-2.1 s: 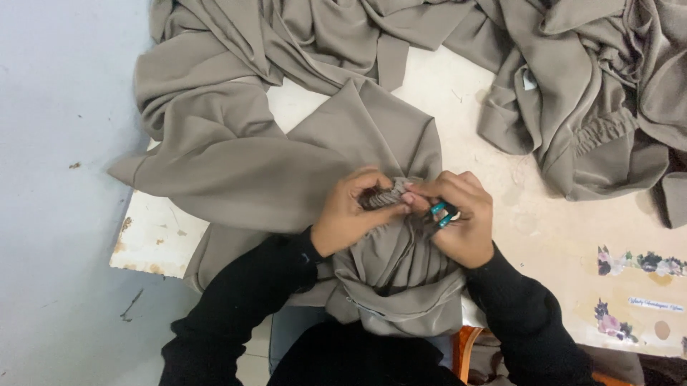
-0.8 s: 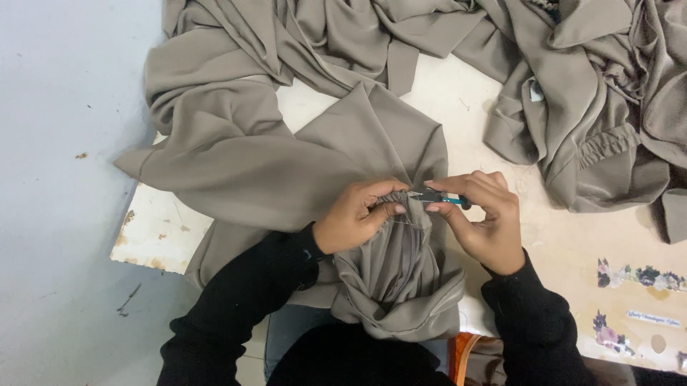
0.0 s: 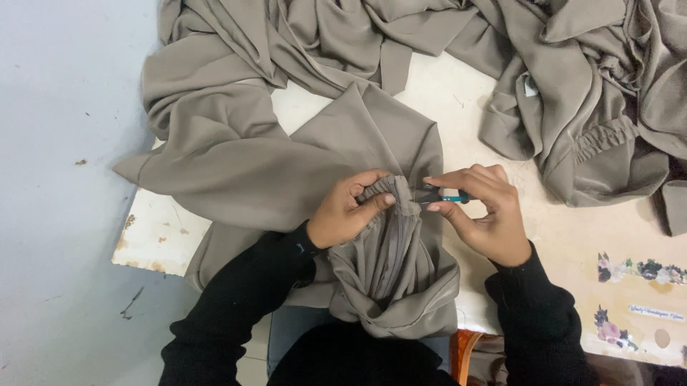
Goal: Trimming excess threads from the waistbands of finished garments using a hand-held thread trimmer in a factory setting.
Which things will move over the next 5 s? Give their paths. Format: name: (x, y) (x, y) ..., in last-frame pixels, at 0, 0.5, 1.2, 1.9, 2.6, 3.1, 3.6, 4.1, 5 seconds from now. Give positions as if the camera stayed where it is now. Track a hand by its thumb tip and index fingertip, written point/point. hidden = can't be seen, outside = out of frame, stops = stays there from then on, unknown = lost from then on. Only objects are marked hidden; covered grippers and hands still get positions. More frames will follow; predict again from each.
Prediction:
teal and black thread snips: (440, 196) (462, 202) (433, 195) (447, 229) (422, 195) (417, 190) (435, 220) (483, 185) (418, 270)
left hand: (393, 193)/(397, 178) (395, 195)/(393, 186) (393, 182)/(394, 182) (390, 180)/(392, 176) (386, 173)/(392, 167) (387, 175)/(393, 170) (390, 177)/(396, 172) (389, 174)/(401, 167) (372, 206)/(360, 216)
right hand: (426, 201)/(428, 185) (444, 186)/(437, 191) (416, 198)/(421, 188) (431, 221)/(414, 230) (413, 197)/(420, 188) (418, 186)/(423, 183) (404, 205)/(416, 182) (442, 181)/(448, 163) (418, 276)/(404, 242)

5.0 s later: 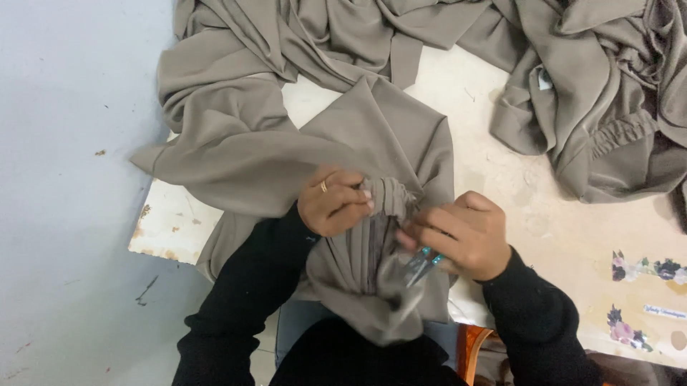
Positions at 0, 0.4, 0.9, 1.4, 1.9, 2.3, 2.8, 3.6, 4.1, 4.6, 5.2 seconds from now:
teal and black thread snips: (424, 263) (482, 266) (426, 221) (434, 208) (427, 210) (426, 206) (465, 205) (448, 232) (443, 227) (442, 217) (433, 221)
left hand: (379, 199)/(367, 208) (384, 202)/(368, 219) (385, 199)/(377, 217) (376, 214)/(380, 225) (385, 214)/(383, 225) (387, 213)/(384, 227) (370, 230)/(378, 237) (370, 226)/(373, 244) (382, 250)/(378, 255) (381, 224)/(368, 245) (377, 225)/(368, 246)
right hand: (423, 267)/(411, 235) (441, 250)/(434, 243) (409, 219)/(447, 218) (427, 209)/(444, 205) (424, 208)/(450, 212) (421, 206)/(452, 210) (432, 220)/(451, 194) (436, 220)/(427, 215) (416, 233)/(417, 218) (424, 220)/(441, 212) (416, 222)/(436, 219)

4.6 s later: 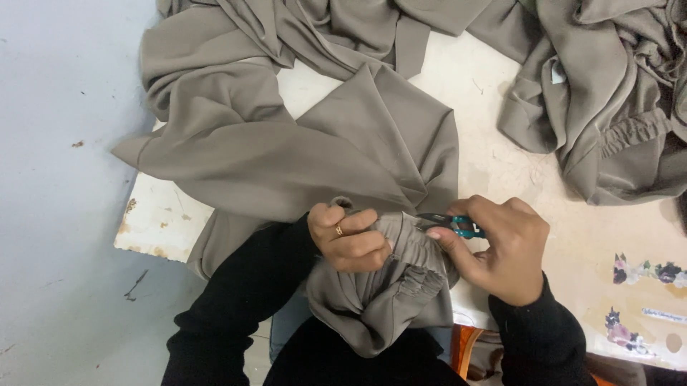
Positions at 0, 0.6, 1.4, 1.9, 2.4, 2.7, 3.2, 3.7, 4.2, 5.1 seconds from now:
teal and black thread snips: (449, 224) (439, 229) (458, 223) (464, 214) (449, 226) (443, 228) (444, 227) (456, 221) (456, 223) (482, 216)
left hand: (384, 231)/(369, 251) (380, 231)/(369, 252) (383, 239)/(380, 250) (389, 236)/(374, 246) (384, 234)/(371, 246) (383, 236)/(369, 248) (390, 226)/(377, 243) (387, 217)/(372, 235) (377, 211)/(369, 237) (367, 196)/(376, 226)
right hand: (429, 227)/(447, 219) (421, 230)/(442, 226) (415, 243)/(435, 204) (435, 210)/(426, 211) (422, 226)/(434, 220) (422, 227)/(435, 228) (417, 218)/(414, 222) (431, 221)/(443, 210) (428, 216)/(439, 210) (480, 207)/(464, 203)

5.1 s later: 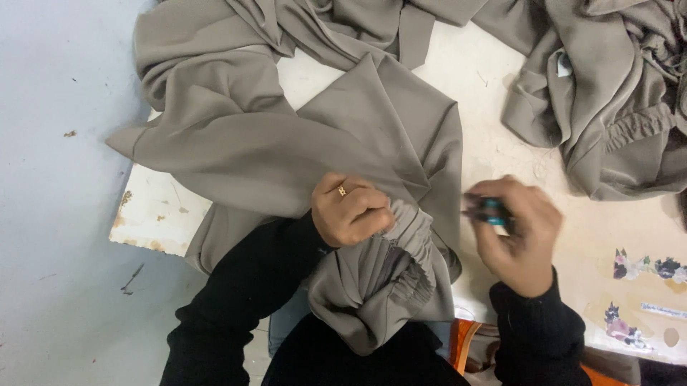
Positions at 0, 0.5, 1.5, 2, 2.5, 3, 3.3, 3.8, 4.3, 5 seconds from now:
teal and black thread snips: (488, 211) (421, 239) (436, 223) (428, 224) (423, 264) (442, 230) (453, 262) (443, 268) (418, 224) (443, 235)
left hand: (372, 191)/(380, 221) (380, 192)/(379, 220) (375, 194)/(376, 218) (380, 195)/(377, 219) (382, 181)/(383, 211) (378, 186)/(382, 213) (371, 184)/(381, 212) (382, 176)/(384, 200) (380, 181)/(381, 206) (393, 186)/(395, 183)
right hand: (486, 202)/(470, 199) (412, 224)/(432, 220) (418, 223)/(445, 224) (412, 226)/(441, 226) (415, 250)/(411, 246) (419, 234)/(450, 225) (436, 238)/(414, 255) (414, 288)/(417, 253) (419, 220)/(432, 213) (420, 223)/(437, 180)

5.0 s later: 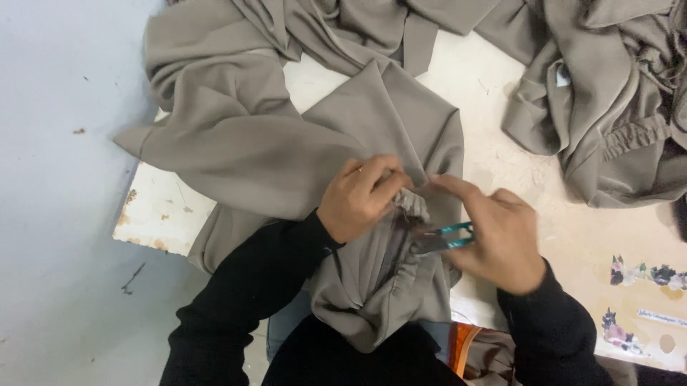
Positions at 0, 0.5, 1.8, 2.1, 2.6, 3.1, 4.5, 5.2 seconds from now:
teal and black thread snips: (444, 237) (503, 148) (495, 140) (534, 126) (496, 144) (491, 144) (507, 168) (548, 125)
taupe elastic-waist trousers: (379, 236) (394, 215) (394, 194) (395, 195) (391, 195) (390, 196) (409, 201) (418, 204)
left hand: (396, 188)/(397, 185) (444, 132)/(452, 121) (450, 133)/(443, 136) (446, 128)/(442, 133) (437, 126)/(433, 126) (438, 131)/(435, 132) (484, 119)/(475, 130) (505, 99)/(499, 80)
right hand: (422, 225)/(439, 183) (468, 132)/(478, 118) (453, 131)/(455, 124) (506, 107)/(505, 101) (464, 128)/(466, 149) (460, 127)/(463, 146) (505, 153)/(487, 146) (503, 100)/(509, 93)

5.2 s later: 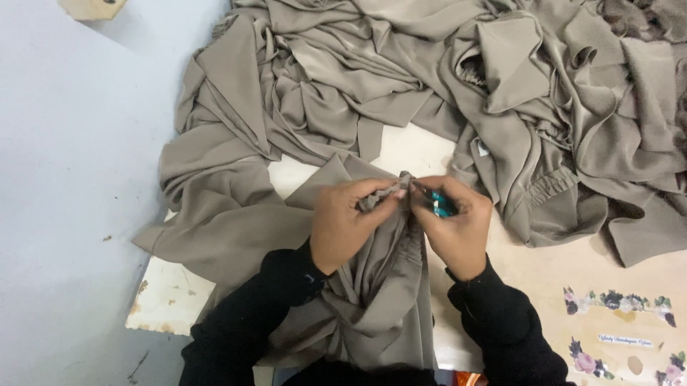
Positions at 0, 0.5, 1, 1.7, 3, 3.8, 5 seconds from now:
teal and black thread snips: (440, 204) (466, 208) (427, 206) (443, 203) (438, 256) (431, 216) (421, 223)
taupe elastic-waist trousers: (363, 268) (350, 263) (354, 262) (352, 258) stops
left hand: (403, 193)/(399, 182) (379, 170)/(379, 174) (393, 189)/(388, 197) (389, 184)/(388, 193) (389, 187)/(391, 196) stops
right hand: (410, 190)/(411, 186) (418, 207)/(418, 202) (406, 192)/(405, 188) (425, 207)/(436, 190) (422, 255)/(410, 254) (416, 215)/(423, 208) (417, 224)/(420, 215)

